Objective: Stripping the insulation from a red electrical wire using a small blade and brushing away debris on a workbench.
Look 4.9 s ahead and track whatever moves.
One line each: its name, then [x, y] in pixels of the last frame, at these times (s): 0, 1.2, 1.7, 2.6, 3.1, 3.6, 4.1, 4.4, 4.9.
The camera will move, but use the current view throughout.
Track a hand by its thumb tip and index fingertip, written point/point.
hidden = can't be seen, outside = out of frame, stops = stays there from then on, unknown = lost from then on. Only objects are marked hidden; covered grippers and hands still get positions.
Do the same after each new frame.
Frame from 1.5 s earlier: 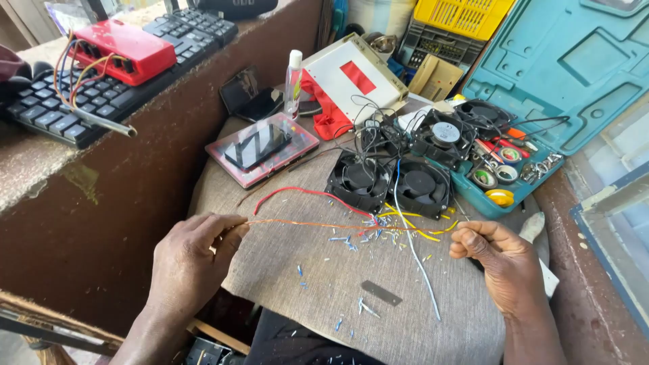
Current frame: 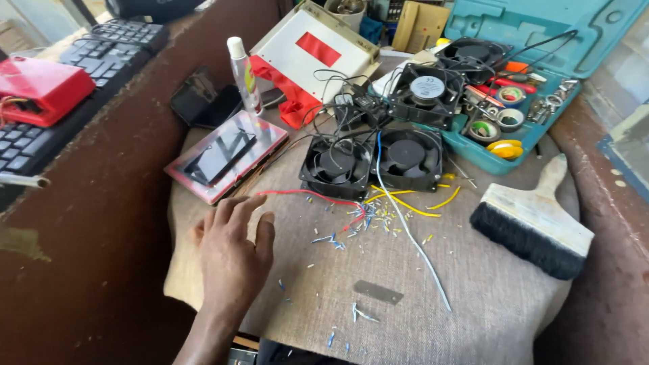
red insulated wire: [316, 195] [316, 195] [358, 193] [360, 252] [339, 233] [292, 251] [181, 353] [73, 337] [186, 350]
left hand: [268, 216]/[267, 199] [286, 206]/[288, 185] [293, 216]/[296, 210] [248, 267]/[250, 252] [222, 260]/[232, 252] [155, 262]/[184, 245] [44, 302]/[93, 272] [139, 360]/[182, 355] [190, 352]/[200, 359]
right hand: outside/[416, 335] outside [401, 234]/[409, 200] [490, 261]/[484, 275] [458, 294]/[433, 253] [429, 309]/[409, 290] [387, 334]/[386, 300] [393, 290]/[389, 269] [537, 227]/[558, 214]

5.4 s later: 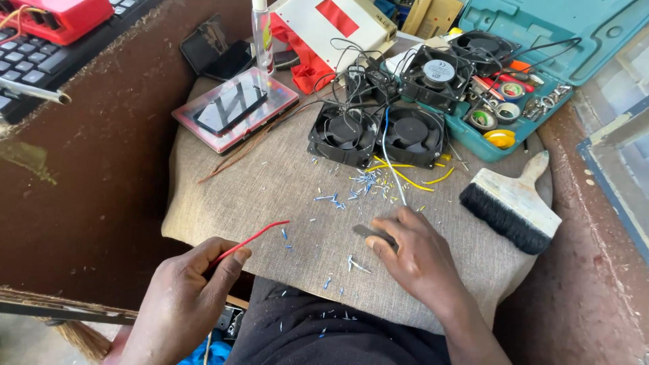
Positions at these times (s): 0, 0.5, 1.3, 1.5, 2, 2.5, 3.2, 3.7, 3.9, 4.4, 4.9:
red insulated wire: [231, 250] [225, 249] [247, 270] [247, 259] [255, 258] [248, 271] [238, 283] [228, 271] [247, 275] [249, 196] [286, 207]
small flat metal blade: [371, 234] [407, 205] [407, 205] [407, 205] [407, 205] [407, 205] [407, 205] [407, 205] [407, 205] [407, 205] hidden
wide paintbrush with black bristles: [512, 205] [509, 186] [489, 241] [358, 281] [442, 205] [326, 178] [428, 165] [458, 174] [529, 182] [495, 202] [495, 202]
left hand: [246, 253]/[245, 267] [236, 256]/[236, 268] [255, 279]/[250, 264] [262, 265]/[253, 253] [247, 256]/[254, 238] [245, 256]/[249, 250] [244, 274]/[241, 260] [235, 274]/[230, 259] [254, 285]/[258, 282] [236, 210]/[286, 197] [282, 155]/[299, 152]
right hand: [370, 241]/[372, 224] [480, 189]/[485, 185] [521, 255]/[525, 220] [369, 309]/[378, 282] [449, 225]/[472, 216] [331, 202]/[351, 193] [429, 184]/[454, 179] [469, 183]/[485, 178] [544, 185]/[547, 179] [407, 205]/[407, 193] [416, 208]/[413, 199]

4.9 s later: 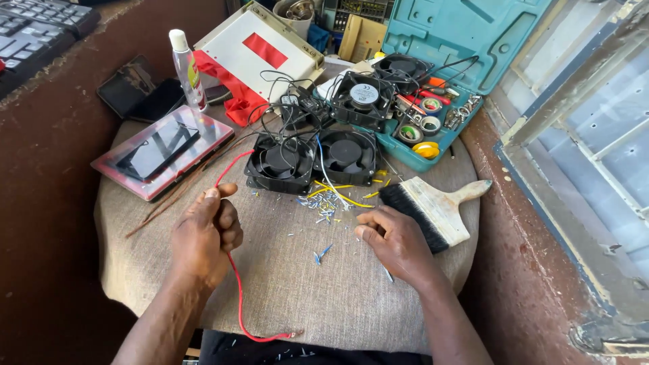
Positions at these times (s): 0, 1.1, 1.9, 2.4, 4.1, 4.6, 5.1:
red insulated wire: [225, 248] [240, 222] [222, 244] [229, 250] [360, 283] [354, 249] [250, 223]
small flat metal blade: hidden [283, 285] [314, 273] [335, 264] stops
left hand: [215, 196]/[233, 190] [217, 176]/[233, 177] [263, 278]/[275, 261] [276, 287]/[282, 285] [241, 281]/[244, 260] [201, 298]/[212, 273] outside
right hand: [359, 228]/[355, 219] [271, 317]/[275, 283] [342, 254]/[332, 238] [315, 297]/[312, 280] [499, 282]/[502, 310] [504, 213]/[483, 239] [238, 111]/[254, 133]

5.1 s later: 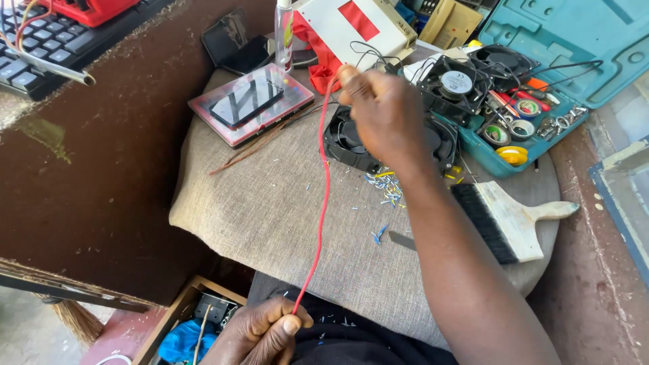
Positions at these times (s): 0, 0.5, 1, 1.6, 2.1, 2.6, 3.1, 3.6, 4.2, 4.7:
red insulated wire: [328, 188] [303, 207] [307, 207] [314, 203] [312, 192] [311, 188] [317, 190] [313, 192] [313, 192] [317, 198]
small flat metal blade: [403, 240] [403, 240] [403, 240] [404, 228] [317, 235] [310, 232] [316, 236] [312, 231] [328, 228] [342, 224]
left hand: [299, 319]/[311, 330] [319, 281]/[337, 296] [299, 232]/[311, 222] [338, 268]/[316, 215] [308, 225]/[317, 216] [316, 217]/[314, 210] [322, 209]/[319, 204] [407, 276]/[396, 215] [392, 217]/[395, 192] [351, 251]/[326, 213]
right hand: [346, 75]/[349, 101] [297, 238]/[302, 220] [416, 238]/[410, 224] [415, 232]/[411, 231] [332, 226]/[323, 226] [325, 225]/[319, 227] [332, 233]/[325, 231] [328, 236]/[322, 231] [340, 242]/[340, 212] [352, 217]/[343, 213]

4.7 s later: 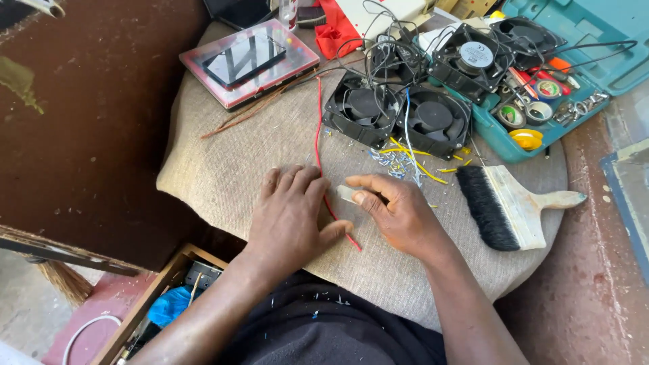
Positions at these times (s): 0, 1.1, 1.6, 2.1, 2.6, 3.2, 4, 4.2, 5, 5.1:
small flat metal blade: [347, 194] [335, 203] [332, 205] [335, 204] [325, 196] [319, 200] [318, 192] [319, 192] [323, 207] [322, 204]
right hand: [356, 187]/[346, 183] [346, 196]/[344, 199] [346, 200]/[342, 204] [348, 200]/[344, 201] [334, 189]/[330, 190] [327, 193]/[319, 194] [325, 184]/[318, 185] [326, 185]/[320, 185] [330, 196]/[322, 202] [333, 193]/[323, 198]

